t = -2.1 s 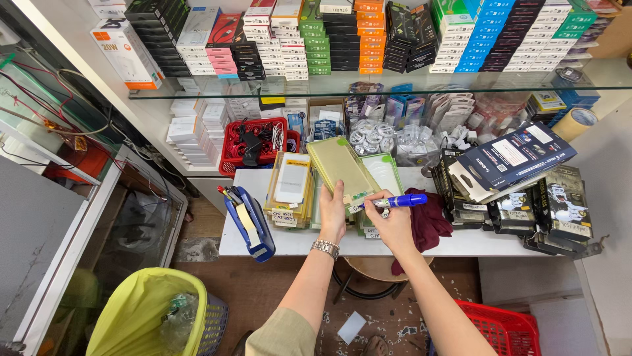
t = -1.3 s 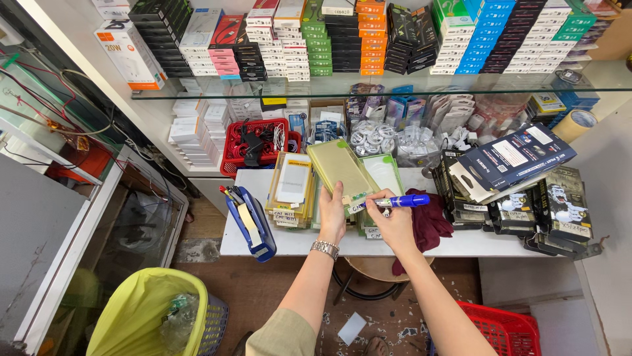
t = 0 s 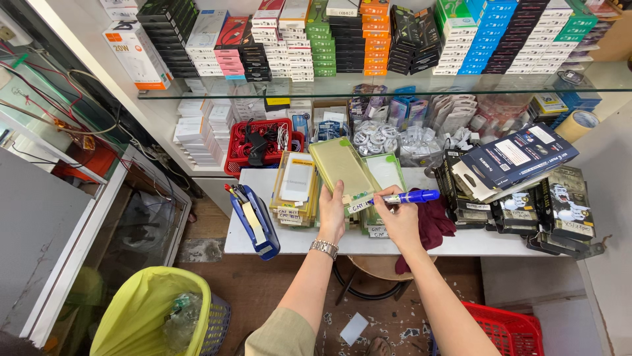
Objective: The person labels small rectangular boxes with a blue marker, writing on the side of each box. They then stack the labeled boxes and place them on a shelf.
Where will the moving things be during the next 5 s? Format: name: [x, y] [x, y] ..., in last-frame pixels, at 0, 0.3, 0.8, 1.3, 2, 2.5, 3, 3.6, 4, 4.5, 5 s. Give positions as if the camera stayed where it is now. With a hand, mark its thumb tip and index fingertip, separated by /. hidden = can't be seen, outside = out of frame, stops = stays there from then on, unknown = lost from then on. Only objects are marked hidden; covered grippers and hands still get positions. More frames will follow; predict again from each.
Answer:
blue marker: [408, 198] [408, 197] [411, 197] [411, 196] [413, 197] [413, 194] [419, 194] [430, 203] [424, 193] [402, 186] [351, 212]
yellowish flat pack with green trim: [343, 172] [342, 172] [343, 172] [343, 173] [343, 173] [343, 171] [344, 171] [352, 175] [382, 184] stops
left hand: [339, 182]/[339, 175] [338, 182]/[338, 175] [339, 182]/[338, 175] [339, 182]/[339, 175] [338, 182]/[338, 175] [337, 181]/[339, 176] [338, 181]/[339, 175] [343, 183]/[345, 178] [372, 187]/[370, 188] [340, 196]/[338, 195] [313, 221]/[320, 229]
right hand: [375, 198]/[377, 199] [376, 199]/[377, 200] [378, 197]/[379, 198] [377, 197]/[379, 198] [381, 195]/[383, 196] [380, 194]/[382, 195] [385, 192]/[386, 193] [410, 186]/[410, 176] [404, 194]/[406, 178] [389, 177]/[393, 166] [341, 211]/[343, 198]

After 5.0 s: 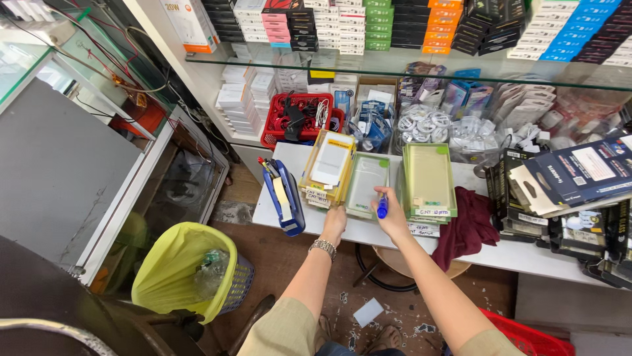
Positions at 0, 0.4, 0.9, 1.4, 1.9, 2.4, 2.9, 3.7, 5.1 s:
blue marker: [383, 206] [385, 211] [294, 226] [284, 216] [302, 236] [308, 237] [305, 237] [409, 231] [371, 197]
strip of masking tape: hidden hidden hidden hidden [290, 217] [298, 229] [298, 248] [392, 221] [356, 200]
left hand: [341, 207]/[348, 215] [339, 217]/[345, 222] [281, 219]/[272, 201] [280, 230]/[267, 192] [285, 229]/[280, 196] [282, 229]/[286, 219] [280, 227]/[283, 217] [354, 217]/[354, 217] [355, 204]/[358, 200]
right hand: [372, 203]/[377, 190] [366, 204]/[367, 202] [299, 224]/[289, 213] [290, 218]/[283, 206] [297, 231]/[302, 222] [301, 230]/[311, 226] [302, 248]/[310, 239] [395, 223]/[409, 217] [363, 200]/[369, 187]

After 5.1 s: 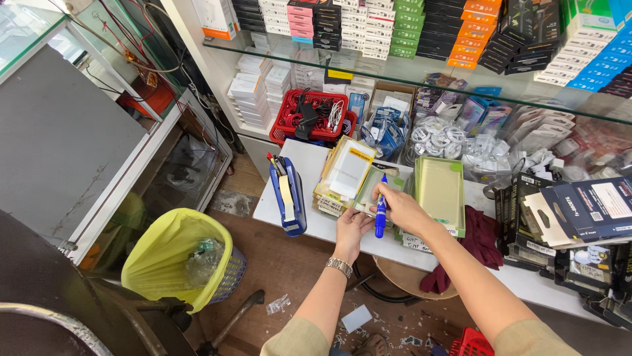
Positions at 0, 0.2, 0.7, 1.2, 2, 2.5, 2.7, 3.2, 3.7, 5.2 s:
blue marker: [381, 208] [379, 207] [379, 208] [375, 233] [406, 228] [463, 245] [456, 241] [443, 241] [444, 241] [450, 238]
white flat pack with green trim: [376, 188] [375, 187] [374, 188] [385, 194] [391, 197] [397, 202] [397, 189] [395, 184] [394, 182] [392, 179]
strip of masking tape: [364, 209] [363, 208] hidden hidden hidden [402, 228] [403, 224] [406, 222] [405, 221] [400, 220]
left hand: [363, 213]/[366, 209] [363, 213]/[365, 209] [362, 207]/[364, 210] [366, 206]/[369, 211] [358, 197]/[375, 224] [387, 205]/[394, 209] [392, 201]/[395, 202] [393, 198]/[395, 196] [392, 197]/[394, 196] [389, 194]/[392, 190]
right hand: [373, 210]/[380, 197] [370, 209]/[377, 197] [373, 215]/[381, 199] [373, 237]/[372, 219] [404, 227]/[408, 215] [438, 222]/[433, 215] [422, 228]/[421, 222] [410, 229]/[412, 229] [411, 229]/[414, 229] [417, 224]/[418, 223]

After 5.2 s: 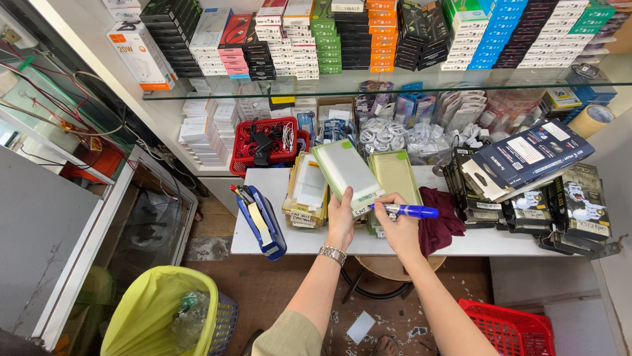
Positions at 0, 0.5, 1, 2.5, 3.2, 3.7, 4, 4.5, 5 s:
blue marker: [407, 210] [406, 207] [408, 206] [416, 201] [417, 200] [436, 198] [434, 188] [421, 182] [373, 185]
white flat pack with green trim: [348, 174] [348, 173] [349, 173] [349, 174] [349, 174] [358, 174] [395, 176] stops
strip of masking tape: [364, 209] [364, 209] [364, 208] [366, 208] [366, 207] [373, 204] [399, 207] [403, 208] [407, 208]
left hand: [348, 188]/[351, 185] [348, 188]/[350, 185] [348, 188]/[351, 184] [348, 187]/[350, 183] [347, 187]/[350, 185] [355, 185]/[356, 183] [387, 190]/[378, 187] [380, 182]/[369, 174] [320, 180]/[323, 178]
right hand: [376, 205]/[378, 205] [376, 205]/[379, 206] [378, 203]/[381, 205] [385, 199]/[387, 202] [388, 196]/[390, 198] [414, 182]/[414, 176] [413, 184]/[419, 170] [410, 187]/[414, 170] [358, 175]/[357, 169]

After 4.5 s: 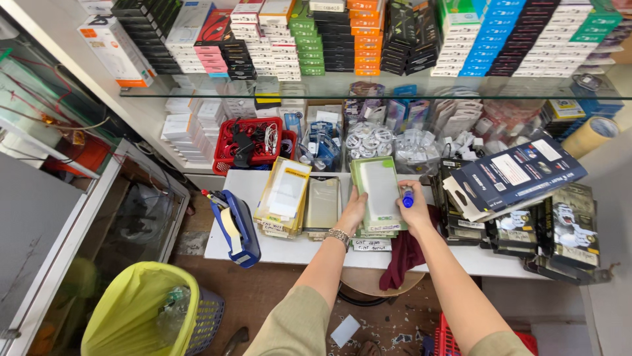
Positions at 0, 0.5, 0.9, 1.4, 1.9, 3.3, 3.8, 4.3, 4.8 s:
blue marker: [407, 197] [353, 200] [325, 197] [319, 188] [295, 197] [268, 268] [277, 255] [291, 270] [341, 258]
strip of masking tape: hidden hidden hidden hidden hidden [254, 254] [265, 258] [282, 260] [327, 252]
left hand: [366, 193]/[356, 184] [301, 191]/[305, 188] [269, 200]/[258, 190] [274, 203]/[269, 191] [221, 210]/[227, 207] [238, 260]/[239, 237] [239, 260]/[243, 249] [242, 259]/[244, 250] [320, 248]/[321, 246]
right hand: [396, 200]/[401, 184] [338, 189]/[338, 182] [310, 199]/[320, 191] [305, 192]/[317, 181] [288, 187]/[297, 176] [258, 260]/[267, 251] [266, 254]/[278, 249] [285, 266]/[293, 258] [326, 259]/[335, 244]

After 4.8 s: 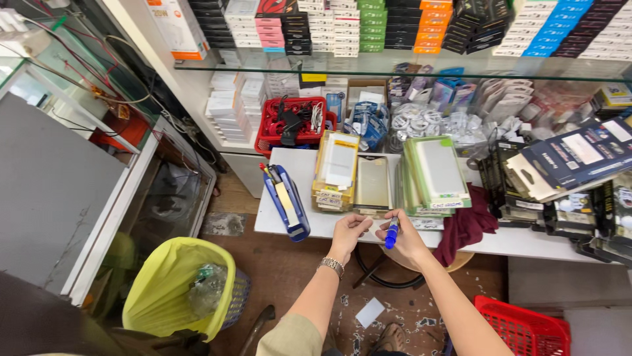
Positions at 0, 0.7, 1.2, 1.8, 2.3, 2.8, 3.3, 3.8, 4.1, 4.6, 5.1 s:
blue marker: [392, 232] [425, 209] [440, 197] [433, 197] [415, 190] [413, 193] [418, 217] [412, 222] [423, 222] [473, 215] [456, 196]
tan flat pack with dark edges: [372, 183] [372, 183] [387, 175] [393, 175] [390, 169] [392, 169] [392, 167] [394, 162] [395, 162] [403, 164] [407, 161]
strip of masking tape: [376, 226] [403, 207] [417, 198] [412, 197] [396, 195] [398, 194] [402, 188] [399, 186] [396, 182] [406, 182] [407, 186]
left hand: [370, 222]/[369, 221] [358, 208]/[360, 208] [364, 188]/[368, 191] [375, 188]/[365, 176] [375, 183]/[356, 162] [379, 181]/[358, 162] [378, 178]/[355, 167] [378, 175]/[355, 160] [379, 176]/[353, 159] [384, 178]/[360, 160] [390, 179]/[363, 157]
right hand: [377, 233]/[386, 219] [411, 208]/[417, 196] [423, 195]/[429, 185] [413, 194]/[420, 180] [396, 195]/[406, 176] [397, 197]/[412, 174] [408, 199]/[417, 188] [405, 212]/[407, 202] [422, 208]/[425, 198] [450, 191]/[450, 179] [417, 189]/[419, 188]

